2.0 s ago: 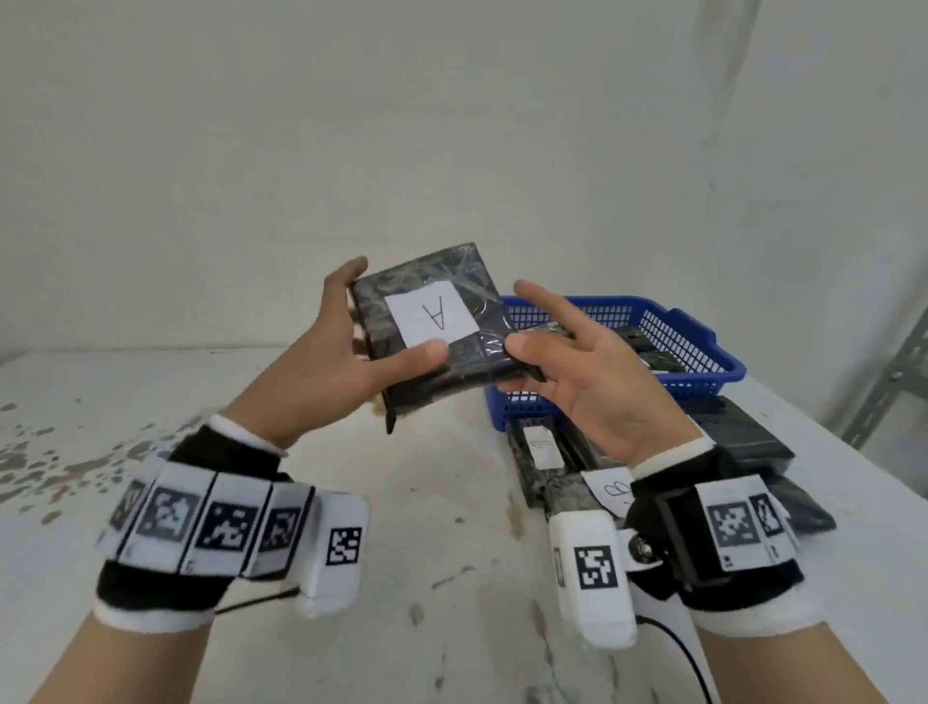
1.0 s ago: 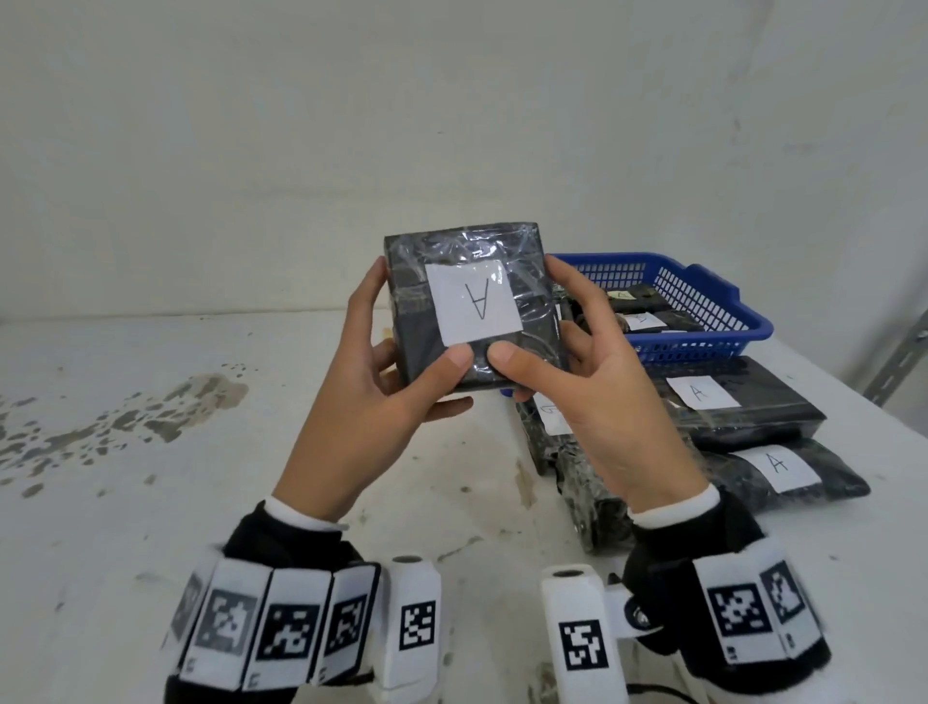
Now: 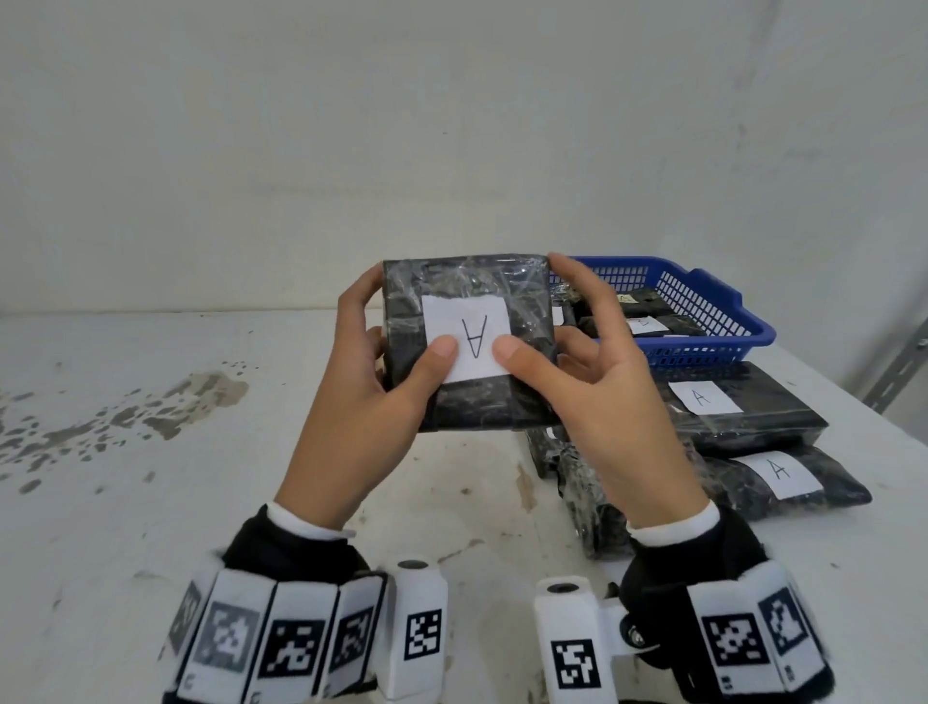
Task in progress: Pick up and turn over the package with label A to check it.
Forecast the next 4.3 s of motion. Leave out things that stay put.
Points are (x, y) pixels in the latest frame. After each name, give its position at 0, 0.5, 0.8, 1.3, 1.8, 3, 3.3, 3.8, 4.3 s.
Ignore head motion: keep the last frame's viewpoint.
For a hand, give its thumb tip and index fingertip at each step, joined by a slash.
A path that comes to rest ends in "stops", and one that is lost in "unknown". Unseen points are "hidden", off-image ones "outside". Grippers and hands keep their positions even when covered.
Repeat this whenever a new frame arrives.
small square black package labeled A: (470, 341) (476, 360) (472, 375) (469, 387) (481, 326) (474, 323) (475, 326) (487, 361) (492, 378)
left hand: (452, 332)/(400, 259) (452, 322)/(412, 254) (425, 311)/(411, 275) (457, 314)/(417, 283) (431, 306)/(444, 275) (462, 358)/(411, 271) (449, 343)/(410, 270) (429, 323)/(407, 321) (471, 344)/(438, 286)
right hand: (502, 342)/(545, 252) (502, 334)/(537, 255) (528, 311)/(524, 284) (491, 343)/(523, 299) (553, 315)/(525, 297) (497, 363)/(539, 261) (498, 357)/(542, 267) (536, 331)/(550, 301) (495, 344)/(532, 285)

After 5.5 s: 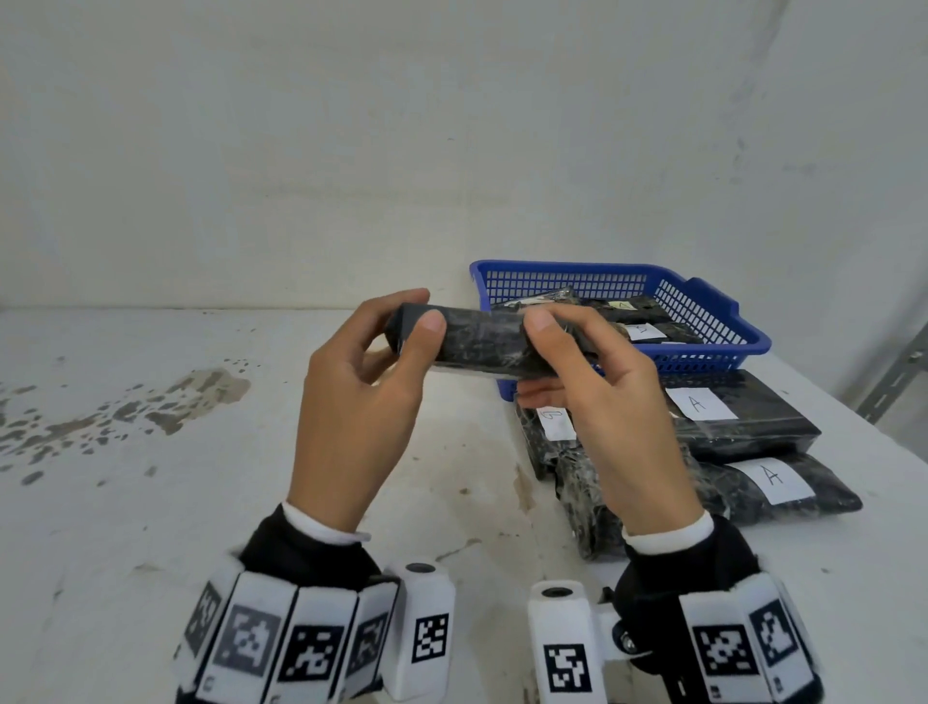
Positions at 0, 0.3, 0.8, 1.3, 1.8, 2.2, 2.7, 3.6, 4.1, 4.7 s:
small square black package labeled A: (486, 341) (488, 350) (479, 317) (482, 313) (478, 329) (488, 349) (477, 362) (475, 337) (489, 344) (490, 316)
left hand: (430, 316)/(437, 297) (463, 332)/(455, 307) (454, 339)/(406, 284) (452, 343)/(418, 274) (446, 326)/(411, 281) (458, 335)/(423, 292) (444, 312)/(421, 275) (428, 306)/(434, 281) (465, 325)/(459, 307) (453, 338)/(420, 271)
right hand: (535, 323)/(519, 318) (495, 345)/(514, 331) (527, 345)/(554, 266) (508, 349)/(550, 270) (527, 333)/(573, 253) (512, 343)/(571, 265) (538, 316)/(545, 272) (550, 326)/(535, 295) (503, 341)/(523, 317) (524, 347)/(565, 258)

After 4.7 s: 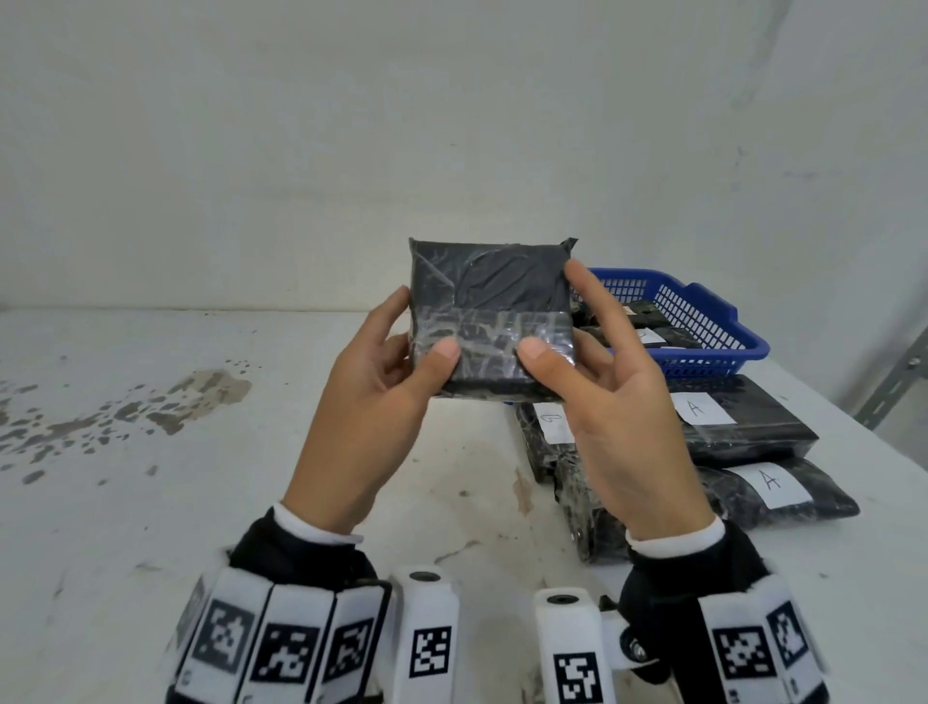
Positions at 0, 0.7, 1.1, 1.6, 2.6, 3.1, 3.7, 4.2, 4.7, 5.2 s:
small square black package labeled A: (492, 319) (482, 350) (485, 362) (478, 371) (476, 352) (468, 324) (490, 351) (460, 354) (477, 350) (482, 347)
left hand: (454, 341)/(423, 274) (434, 326)/(418, 289) (463, 325)/(429, 268) (439, 298)/(431, 264) (451, 326)/(446, 320) (458, 341)/(421, 289) (457, 338)/(411, 310) (423, 333)/(402, 282) (425, 319)/(435, 294) (465, 337)/(440, 304)
right hand: (525, 351)/(566, 263) (524, 339)/(558, 278) (502, 350)/(525, 290) (522, 328)/(505, 311) (514, 342)/(512, 337) (495, 361)/(558, 269) (534, 355)/(566, 328) (536, 331)/(514, 299) (532, 333)/(521, 310) (499, 343)/(510, 325)

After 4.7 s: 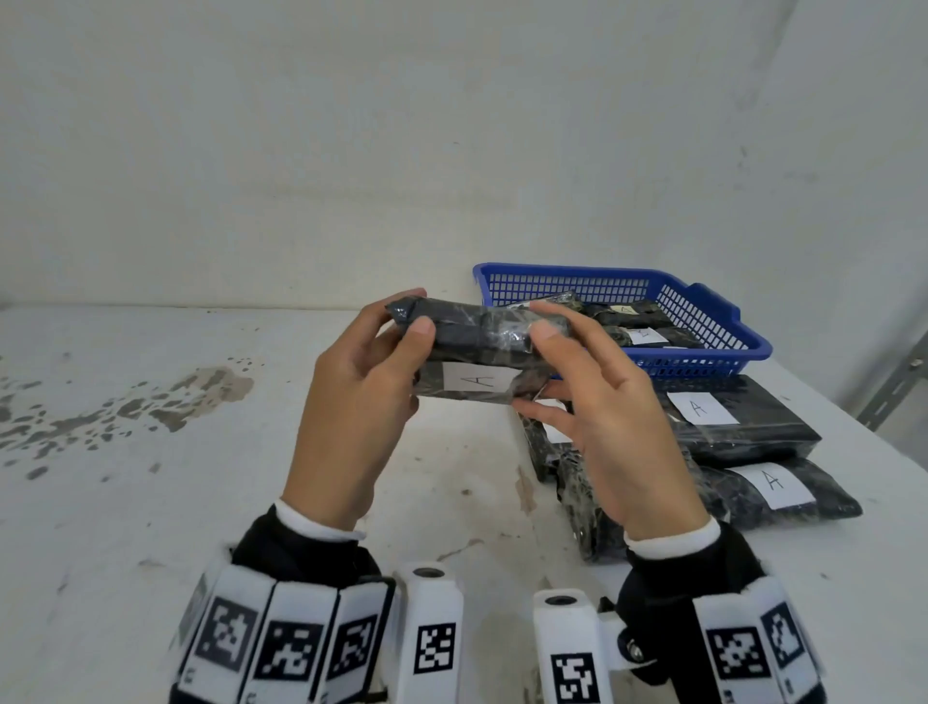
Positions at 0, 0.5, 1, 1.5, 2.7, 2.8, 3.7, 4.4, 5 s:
small square black package labeled A: (481, 348) (487, 345) (487, 328) (480, 310) (492, 351) (486, 353) (478, 336) (482, 304) (488, 356)
left hand: (429, 317)/(440, 292) (471, 335)/(445, 301) (444, 338)/(416, 282) (460, 341)/(412, 262) (458, 324)/(427, 279) (456, 322)/(425, 281) (449, 319)/(430, 289) (448, 326)/(419, 273) (464, 337)/(422, 289)
right hand: (536, 332)/(525, 308) (504, 342)/(515, 323) (522, 342)/(545, 281) (498, 359)/(557, 268) (519, 326)/(565, 263) (526, 323)/(566, 264) (531, 321)/(529, 295) (527, 352)/(571, 267) (516, 358)/(556, 254)

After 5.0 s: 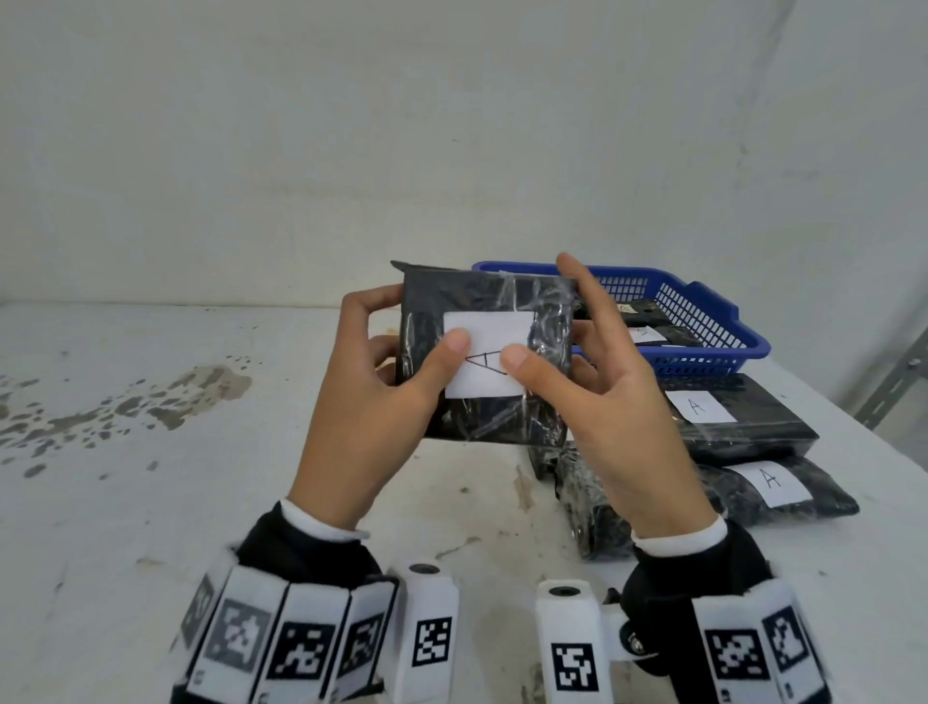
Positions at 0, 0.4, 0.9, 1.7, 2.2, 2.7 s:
small square black package labeled A: (486, 354) (483, 387) (482, 346) (470, 389) (464, 437) (471, 438)
left hand: (462, 335)/(420, 287) (467, 334)/(448, 296) (435, 325)/(407, 290) (433, 361)/(414, 347) (441, 421)/(427, 432) (439, 418)/(418, 429)
right hand: (514, 356)/(555, 252) (527, 359)/(546, 336) (535, 335)/(532, 315) (582, 335)/(574, 323) (615, 429)/(623, 401) (613, 429)/(621, 395)

